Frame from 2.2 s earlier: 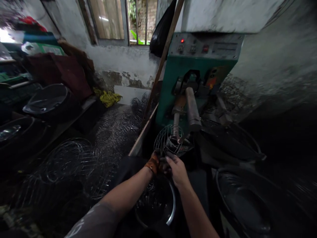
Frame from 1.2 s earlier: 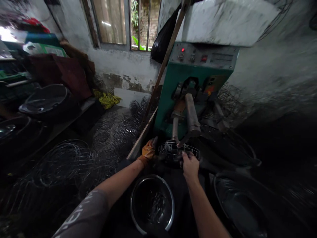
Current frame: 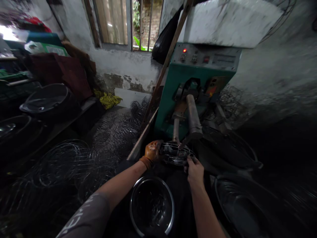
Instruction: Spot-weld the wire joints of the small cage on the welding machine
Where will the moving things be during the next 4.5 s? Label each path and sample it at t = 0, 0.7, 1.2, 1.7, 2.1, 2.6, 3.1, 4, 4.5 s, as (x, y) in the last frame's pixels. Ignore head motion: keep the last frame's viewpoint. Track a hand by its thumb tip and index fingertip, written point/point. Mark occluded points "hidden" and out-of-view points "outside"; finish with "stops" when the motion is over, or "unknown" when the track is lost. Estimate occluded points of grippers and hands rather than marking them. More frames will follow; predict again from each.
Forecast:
left hand: (164, 156)/(163, 142) (164, 155)/(160, 141) (170, 157)/(168, 141) (165, 158)/(164, 142) (168, 157)/(166, 141) (161, 158)/(158, 141) (160, 157)/(160, 142) (167, 157)/(168, 141) (170, 158)/(171, 141)
right hand: (186, 154)/(188, 158) (190, 156)/(193, 162) (193, 159)/(196, 164) (194, 159)/(197, 166) (193, 160)/(196, 166) (192, 163)/(192, 167) (174, 154)/(174, 154) (187, 155)/(186, 156) (190, 156)/(188, 157)

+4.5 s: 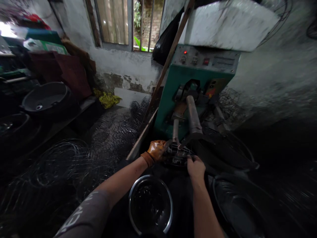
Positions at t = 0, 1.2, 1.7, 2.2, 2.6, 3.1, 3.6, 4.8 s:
left hand: (170, 159)/(170, 142) (168, 158)/(166, 142) (165, 158)/(162, 139) (160, 156)/(159, 143) (165, 156)/(165, 143) (165, 154)/(165, 142) (167, 157)/(167, 140) (173, 159)/(171, 143)

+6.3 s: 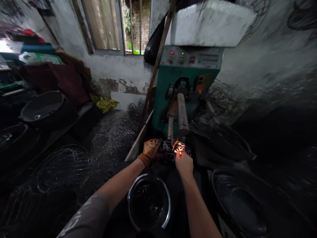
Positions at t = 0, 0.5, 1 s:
left hand: (164, 154)/(161, 141) (170, 155)/(167, 142) (152, 161)/(144, 145)
right hand: (178, 152)/(177, 154) (184, 154)/(182, 154) (184, 154)/(184, 156)

